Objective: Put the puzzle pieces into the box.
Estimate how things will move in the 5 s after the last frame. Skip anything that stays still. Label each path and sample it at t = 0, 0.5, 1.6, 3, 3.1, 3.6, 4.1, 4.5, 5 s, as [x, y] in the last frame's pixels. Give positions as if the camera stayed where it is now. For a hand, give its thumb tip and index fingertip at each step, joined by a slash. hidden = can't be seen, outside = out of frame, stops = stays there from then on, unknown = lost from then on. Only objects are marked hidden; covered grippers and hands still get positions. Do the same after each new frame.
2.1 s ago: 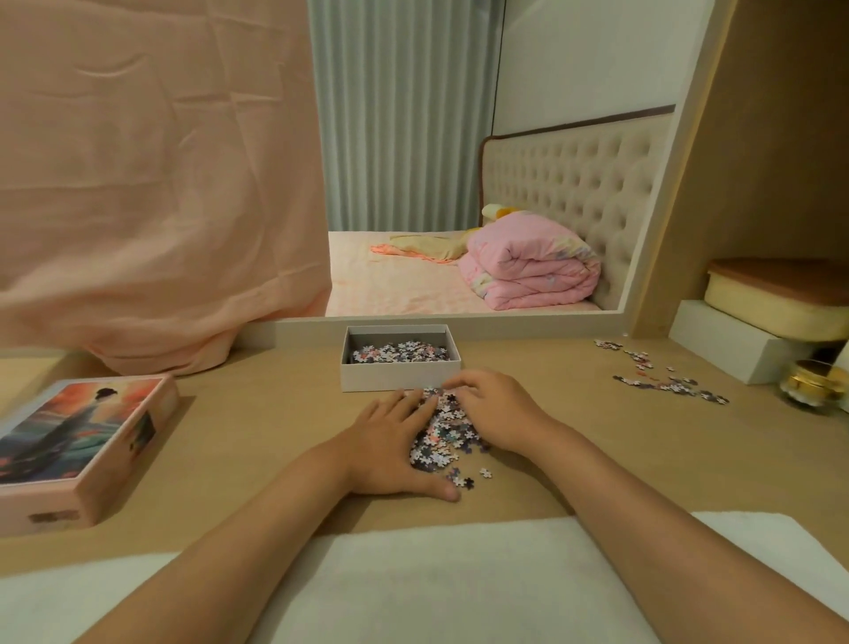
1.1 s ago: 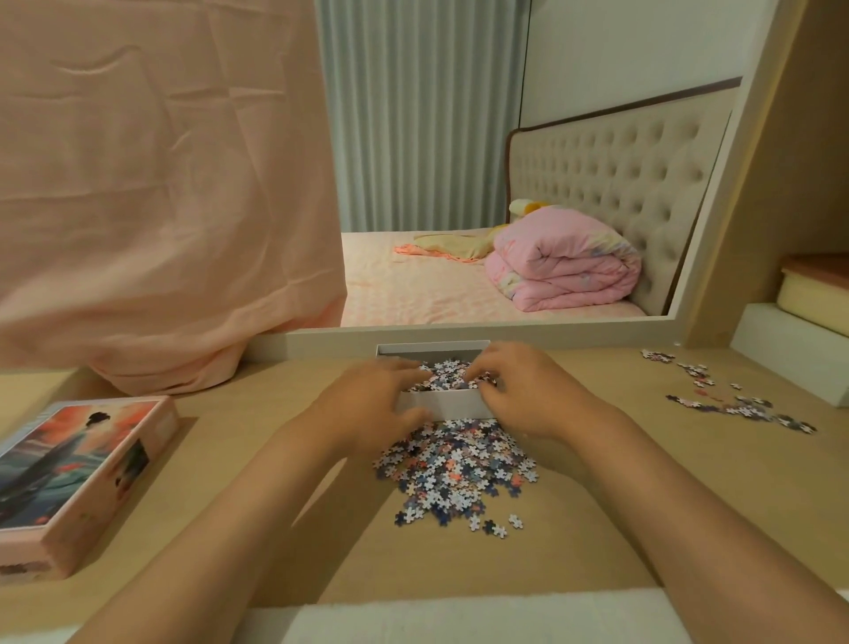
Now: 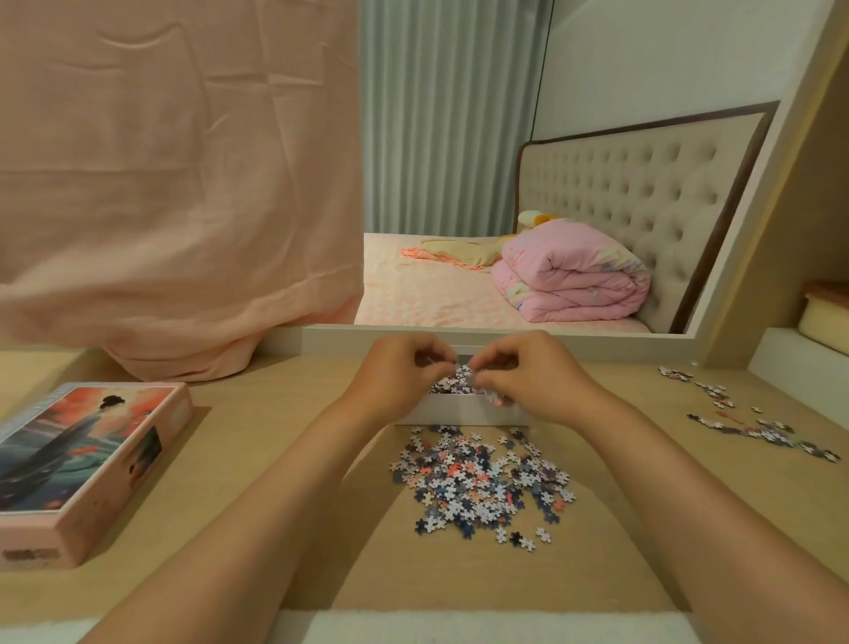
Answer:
left hand: [454, 365]/[455, 362] [450, 366]/[455, 362] [457, 463]/[459, 437] [473, 399]/[472, 397] [484, 430]/[487, 418] [475, 473]/[488, 438] [460, 455]/[475, 446] [458, 399]/[461, 390] [431, 373]/[448, 355]
right hand: [472, 378]/[471, 371] [477, 360]/[461, 362] [475, 469]/[459, 438] [475, 410]/[471, 394] [503, 472]/[477, 423] [501, 485]/[484, 439] [480, 462]/[469, 442] [479, 410]/[467, 397] [462, 369]/[452, 344]

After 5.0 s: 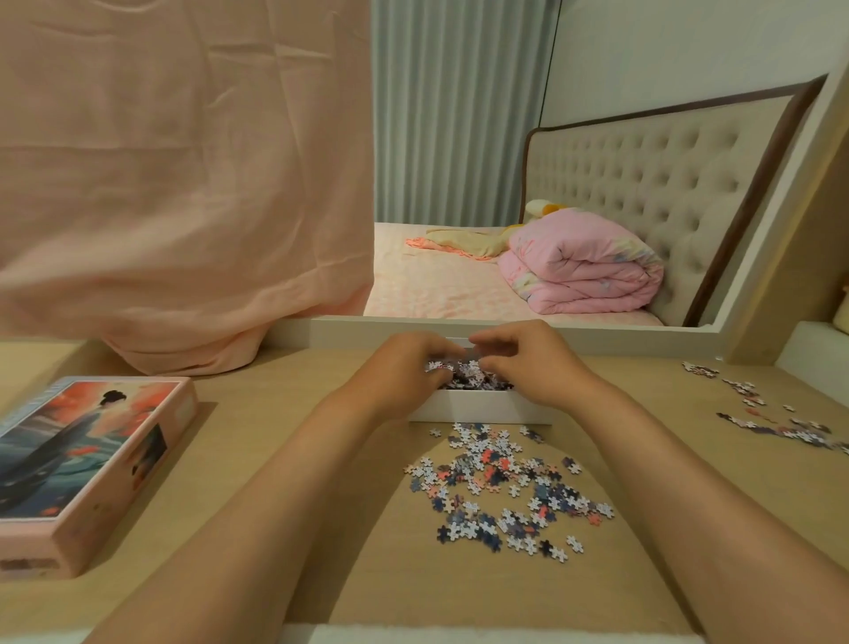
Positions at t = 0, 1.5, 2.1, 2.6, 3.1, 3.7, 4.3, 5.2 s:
large pile of puzzle pieces: [501, 489] [501, 489] [491, 488] [496, 477] [488, 474] [479, 380] [488, 482] [488, 482]
left hand: [449, 368]/[467, 350] [462, 393]/[469, 352] [476, 483]/[458, 448] [491, 530]/[469, 432] [484, 474]/[475, 450] [474, 379]/[465, 382] [460, 368]/[463, 358] [436, 400]/[444, 383]
right hand: [482, 364]/[471, 338] [475, 370]/[466, 361] [493, 451]/[469, 436] [513, 534]/[508, 431] [490, 469]/[487, 443] [487, 394]/[483, 377] [486, 357]/[473, 353] [478, 412]/[436, 419]

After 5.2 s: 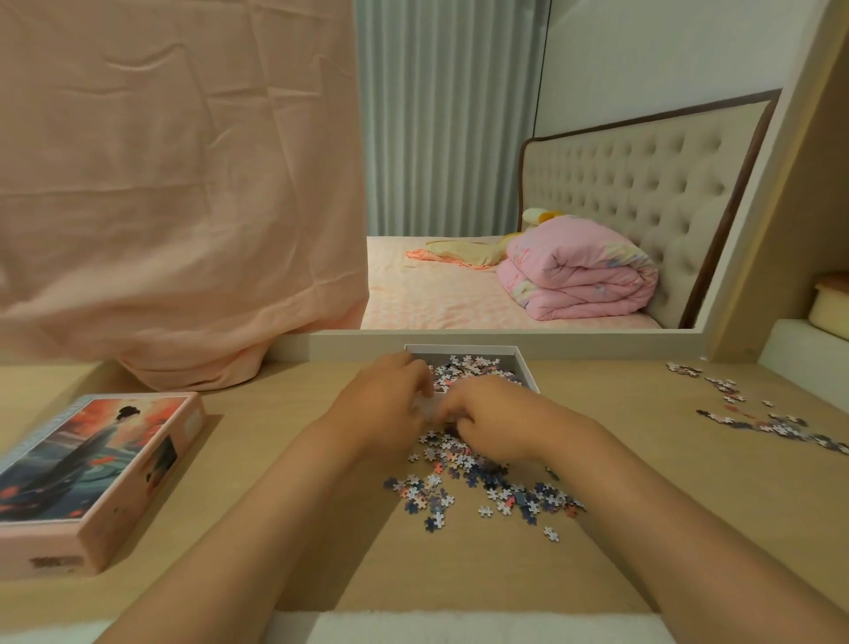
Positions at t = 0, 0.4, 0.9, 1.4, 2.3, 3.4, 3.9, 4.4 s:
large pile of puzzle pieces: [472, 481] [483, 479] [478, 468] [456, 473] [461, 439] [451, 475] [451, 475] [478, 471]
left hand: [423, 404]/[430, 388] [450, 485]/[436, 433] [488, 489]/[475, 419] [453, 511]/[443, 429] [465, 450]/[462, 432] [451, 395]/[450, 376] [460, 395]/[464, 355] [507, 488]/[510, 450]
right hand: [462, 415]/[423, 422] [488, 435]/[448, 426] [504, 490]/[484, 444] [476, 484]/[458, 434] [461, 453]/[459, 434] [471, 370]/[467, 347] [472, 374]/[461, 377] [543, 538]/[530, 500]

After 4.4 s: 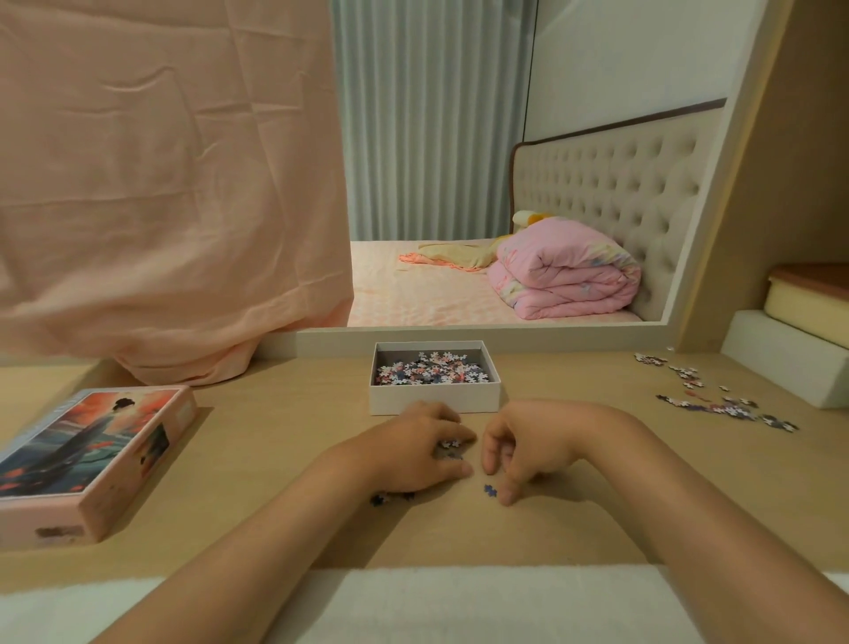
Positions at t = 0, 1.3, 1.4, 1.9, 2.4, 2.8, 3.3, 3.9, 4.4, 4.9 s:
large pile of puzzle pieces: [448, 454] [427, 454] [427, 452] [435, 459] [432, 450] [430, 445] [428, 426] [440, 458] [435, 453] [430, 447]
left hand: [472, 466]/[477, 433] [416, 476]/[419, 433] [423, 471]/[423, 428] [411, 467]/[415, 445] [434, 480]/[429, 422] [431, 458]/[429, 432] [429, 442]/[425, 424] [420, 367]/[428, 351] [405, 450]/[406, 431] [422, 451]/[428, 409]
right hand: [501, 508]/[491, 476] [450, 430]/[433, 415] [450, 441]/[424, 419] [452, 456]/[440, 437] [427, 482]/[450, 457] [427, 463]/[429, 435] [430, 441]/[427, 427] [438, 355]/[423, 348] [454, 481]/[428, 415] [442, 463]/[438, 423]

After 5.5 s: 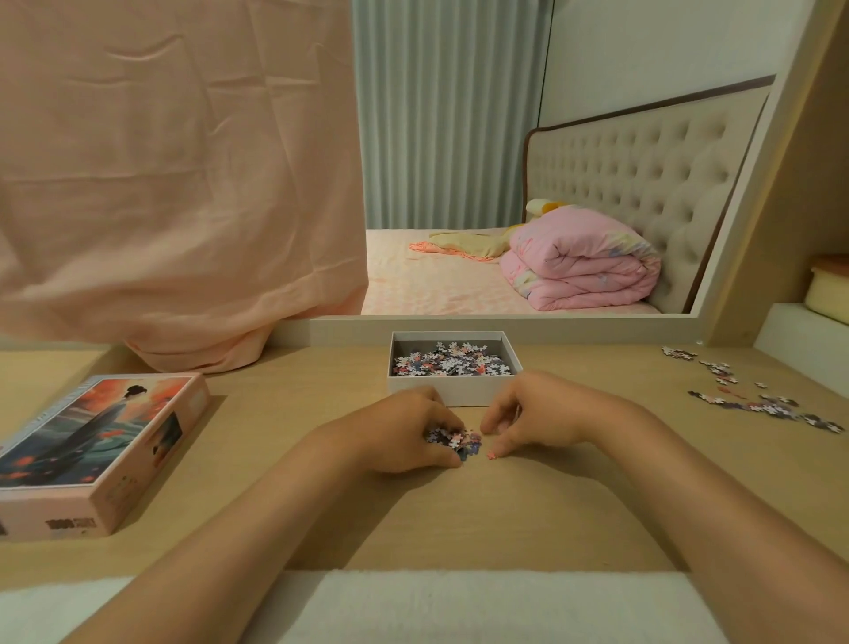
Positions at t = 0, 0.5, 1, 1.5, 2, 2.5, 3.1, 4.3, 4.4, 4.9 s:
large pile of puzzle pieces: [455, 442] [451, 445] [455, 446] [453, 343] [452, 449] [452, 449] [454, 450] [453, 450] [452, 442] [458, 454]
left hand: [464, 457]/[467, 423] [451, 454]/[444, 434] [449, 450]/[452, 436] [449, 343]/[444, 338] [445, 366]/[452, 369] [439, 372]/[445, 349] [442, 456]/[448, 433] [448, 455]/[453, 443] [448, 450]/[451, 439] [428, 359]/[437, 348]
right hand: [487, 454]/[478, 429] [460, 457]/[453, 435] [463, 451]/[457, 451] [456, 350]/[451, 341] [458, 368]/[438, 368] [457, 364]/[446, 352] [464, 443]/[450, 440] [453, 461]/[460, 452] [455, 456]/[460, 452] [467, 356]/[459, 342]

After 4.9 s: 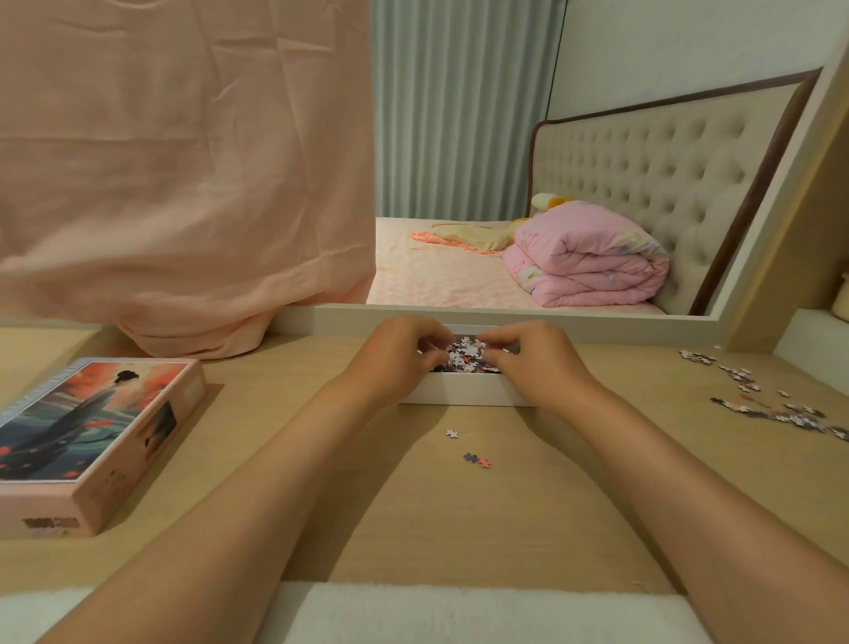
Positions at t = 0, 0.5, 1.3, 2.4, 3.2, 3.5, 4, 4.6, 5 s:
small batch of puzzle pieces: [764, 400] [764, 400] [764, 400] [760, 388] [722, 394] [715, 396] [638, 431] [542, 478] [564, 483]
left hand: [443, 354]/[453, 343] [452, 435]/[460, 430] [453, 358]/[461, 354] [737, 409]/[717, 373] [719, 365]/[703, 343] [720, 376]/[710, 357] [640, 434]/[645, 399] [473, 425]/[491, 412] [578, 541]/[554, 407]
right hand: [485, 352]/[476, 337] [468, 465]/[459, 449] [480, 450]/[483, 449] [754, 400]/[757, 382] [727, 367]/[726, 349] [714, 380]/[704, 353] [633, 426]/[624, 390] [515, 424]/[506, 429] [602, 535]/[558, 429]

